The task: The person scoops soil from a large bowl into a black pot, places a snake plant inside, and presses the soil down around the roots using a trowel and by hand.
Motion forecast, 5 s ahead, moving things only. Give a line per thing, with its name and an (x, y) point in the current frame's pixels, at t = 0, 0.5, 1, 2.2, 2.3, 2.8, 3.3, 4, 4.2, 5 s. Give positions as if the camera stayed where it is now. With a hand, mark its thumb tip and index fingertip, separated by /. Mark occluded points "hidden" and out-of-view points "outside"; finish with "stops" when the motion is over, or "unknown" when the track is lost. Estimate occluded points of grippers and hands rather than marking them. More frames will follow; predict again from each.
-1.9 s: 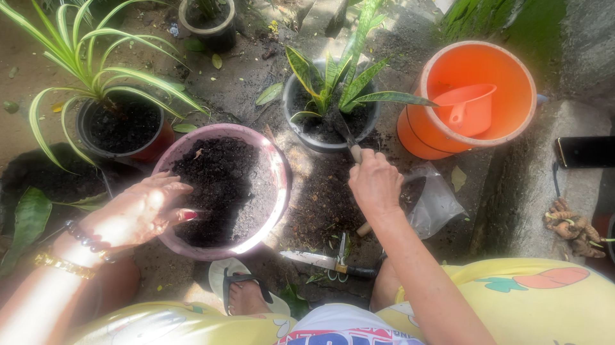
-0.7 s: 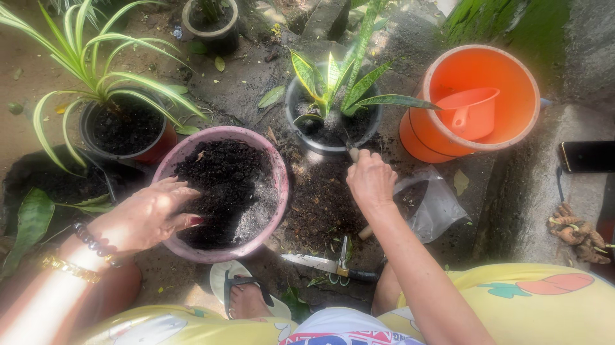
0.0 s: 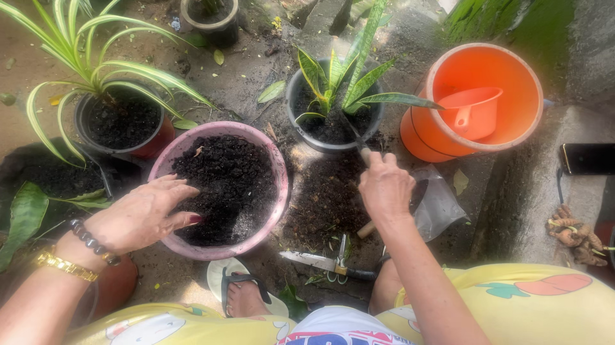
small hand trowel: (359, 141) (356, 141) (351, 152) (364, 140) (364, 140) (358, 145) (356, 146) (359, 151) (359, 151) (346, 153)
left hand: (195, 219)/(196, 188) (197, 220)/(196, 190) (196, 219)/(196, 189) (228, 223)/(226, 208) (242, 223)/(238, 206) (306, 146)/(290, 119) (316, 127)/(324, 121) (312, 127)/(317, 117) (313, 125)/(315, 116) (290, 139)/(292, 134)
right hand: (371, 168)/(368, 153) (374, 173)/(365, 153) (371, 169)/(358, 157) (376, 170)/(371, 151) (374, 168)/(370, 149) (369, 165)/(373, 151) (368, 167)/(372, 153) (362, 185)/(373, 164) (368, 182)/(376, 165) (363, 181)/(361, 163)

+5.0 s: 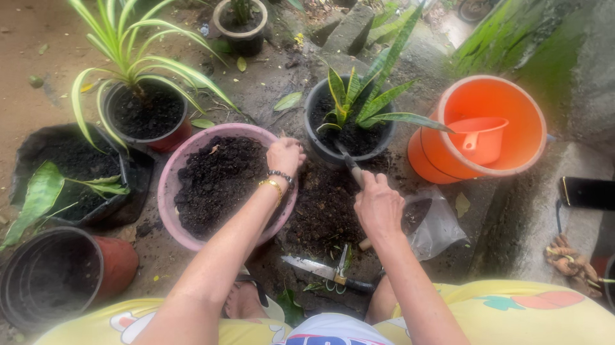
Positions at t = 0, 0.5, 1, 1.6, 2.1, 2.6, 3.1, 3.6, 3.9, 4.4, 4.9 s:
small hand trowel: (351, 164) (383, 169) (389, 167) (391, 164) (368, 159) (339, 152) (347, 152) (353, 168) (364, 171) (379, 155) (382, 168)
left hand: (296, 147)/(299, 142) (341, 163)/(341, 167) (349, 161)/(351, 166) (320, 155)/(321, 160) stops
right hand: (365, 193)/(365, 175) (392, 202)/(392, 181) (403, 198)/(400, 176) (407, 195)/(400, 172) (384, 187)/(373, 167) (355, 181)/(346, 157) (364, 182)/(354, 160) (366, 203)/(368, 183) (376, 203)/(377, 182) (396, 176)/(385, 163) (398, 201)/(395, 179)

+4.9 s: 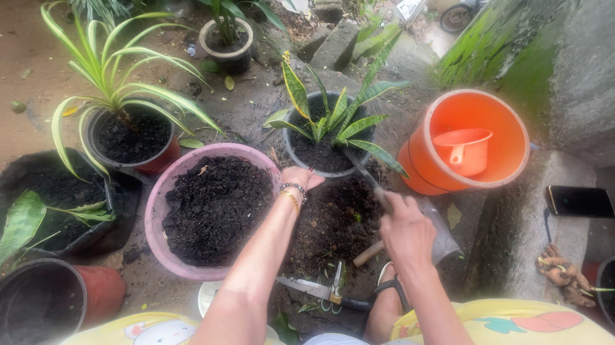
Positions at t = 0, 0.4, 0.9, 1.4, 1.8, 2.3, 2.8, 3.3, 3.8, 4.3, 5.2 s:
small hand trowel: (372, 182) (387, 189) (355, 182) (358, 186) (373, 185) (400, 206) (349, 192) (329, 167) (322, 156) (321, 161) (326, 166)
black pot with snake plant: (329, 135) (340, 136) (343, 137) (341, 137) (334, 137) (336, 142) (341, 146) stops
left hand: (312, 168)/(314, 171) (341, 176)/(343, 176) (307, 161)/(312, 165) (299, 154)/(301, 159) (316, 170)/(314, 178) (349, 182)/(350, 182) (269, 163)/(266, 157) (227, 237)/(216, 220) (216, 244)/(213, 219) (209, 249)/(210, 216) (209, 250)/(211, 219)
right hand: (389, 215)/(386, 193) (399, 223)/(406, 203) (370, 208)/(361, 189) (377, 218)/(368, 195) (387, 216)/(386, 196) (418, 234)/(414, 213) (366, 220)/(365, 203) (338, 193)/(341, 177) (325, 185)/(331, 165) (326, 189)/(328, 166) (334, 189)/(338, 172)

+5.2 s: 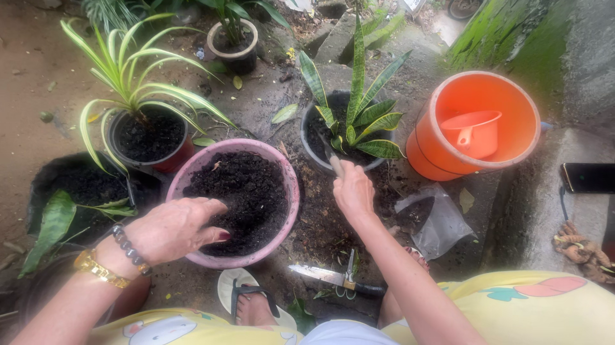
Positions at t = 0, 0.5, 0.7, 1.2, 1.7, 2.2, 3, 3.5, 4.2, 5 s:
small hand trowel: (332, 158) (357, 172) (346, 177) (352, 184) (386, 175) (373, 173) (369, 181) (360, 191) (333, 167) (334, 168)
left hand: (224, 237)/(225, 209) (228, 235)/(230, 209) (230, 238)/(230, 212) (230, 238)/(230, 210) (231, 241)/(232, 214) (230, 240)/(231, 215) (233, 239)/(230, 215) (285, 193)/(284, 170) (331, 123)/(338, 116) (331, 129)/(338, 122)
right hand: (341, 180)/(344, 164) (372, 198)/(367, 180) (364, 198)/(361, 182) (367, 212)/(365, 191) (395, 194)/(393, 184) (386, 196)/(381, 184) (385, 214)/(377, 188) (374, 219)/(377, 200) (339, 196)/(344, 179) (340, 191)/(345, 175)

